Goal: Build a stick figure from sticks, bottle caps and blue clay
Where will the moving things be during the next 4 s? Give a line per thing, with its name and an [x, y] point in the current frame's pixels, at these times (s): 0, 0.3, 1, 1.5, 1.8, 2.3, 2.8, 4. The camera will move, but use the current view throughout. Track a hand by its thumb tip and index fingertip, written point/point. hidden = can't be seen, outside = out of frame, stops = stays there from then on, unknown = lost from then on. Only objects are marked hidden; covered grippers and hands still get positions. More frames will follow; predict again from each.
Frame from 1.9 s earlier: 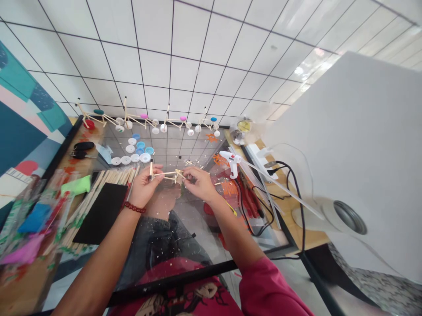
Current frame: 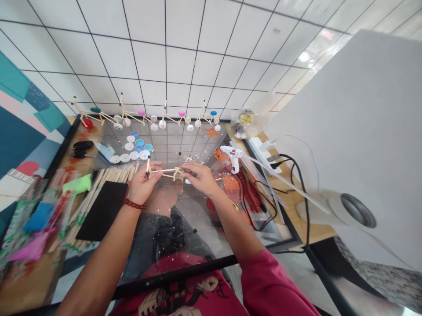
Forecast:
left hand: [163, 171]/[160, 172] [163, 171]/[159, 172] [163, 176]/[156, 165] [157, 178]/[152, 164] [159, 172]/[158, 170] [160, 173]/[158, 167] [160, 173]/[158, 169] [159, 176]/[157, 168]
right hand: [180, 174]/[177, 170] [179, 175]/[178, 171] [184, 177]/[185, 160] [180, 178]/[180, 167] [179, 177]/[176, 170] stops

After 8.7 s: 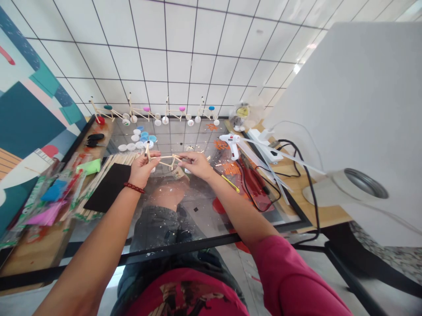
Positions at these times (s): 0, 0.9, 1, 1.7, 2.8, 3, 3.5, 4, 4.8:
right hand: [178, 164]/[174, 157] [178, 164]/[174, 159] [178, 164]/[174, 159] [187, 151]/[185, 146] [178, 163]/[177, 158] [178, 164]/[178, 158] [180, 163]/[179, 159] [179, 163]/[178, 159] [185, 157]/[183, 150]

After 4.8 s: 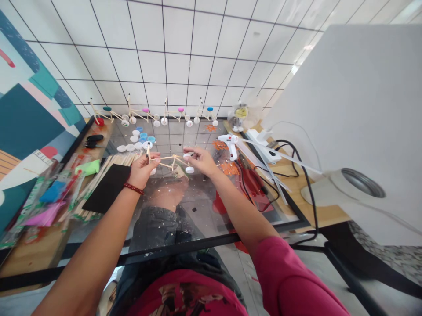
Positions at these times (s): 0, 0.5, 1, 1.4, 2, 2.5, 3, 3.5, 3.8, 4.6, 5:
right hand: [184, 158]/[182, 151] [180, 164]/[180, 156] [180, 164]/[179, 159] [180, 163]/[179, 159] [179, 163]/[178, 158] [179, 163]/[178, 157] [179, 163]/[178, 158] [178, 163]/[178, 159] [179, 163]/[178, 158] [178, 164]/[177, 158] [188, 150]/[186, 150]

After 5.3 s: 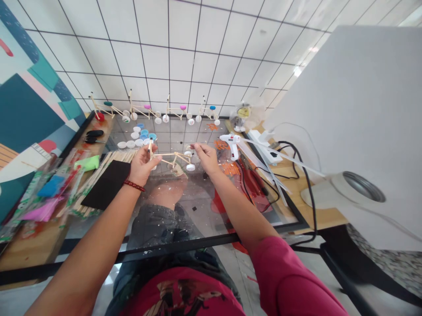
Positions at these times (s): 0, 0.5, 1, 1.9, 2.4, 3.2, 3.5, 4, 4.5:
left hand: [163, 158]/[155, 147] [159, 167]/[141, 143] [137, 174]/[124, 163] [154, 157]/[142, 144] [157, 160]/[148, 147] [155, 154]/[155, 149] [156, 154]/[156, 150] [158, 154]/[153, 149] [151, 160]/[139, 142]
right hand: [193, 144]/[189, 148] [200, 140]/[194, 145] [205, 139]/[202, 140] [189, 151]/[189, 150] [187, 150]/[185, 149] [179, 160]/[178, 156] [177, 160]/[177, 156] [177, 161]/[178, 152] [190, 144]/[191, 143]

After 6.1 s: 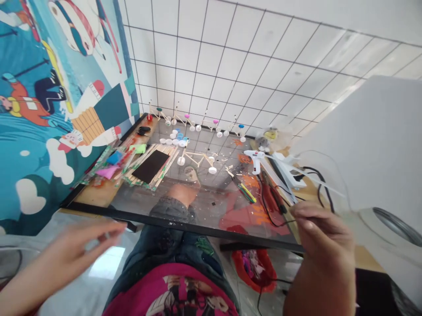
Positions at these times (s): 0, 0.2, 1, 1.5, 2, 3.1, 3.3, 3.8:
bag of blue clay: [115, 158] [115, 158] [118, 154] [111, 146] [198, 199] [215, 194] [218, 189] [209, 181]
left hand: [119, 222]/[123, 215] [108, 174]/[109, 174] [120, 159]/[115, 159] [128, 158]/[103, 149] [201, 205]/[191, 191] [216, 201]/[212, 209] [213, 195]/[212, 204] [207, 188]/[206, 197]
right hand: [297, 219]/[297, 215] [258, 228]/[255, 226] [222, 229]/[221, 231] unknown

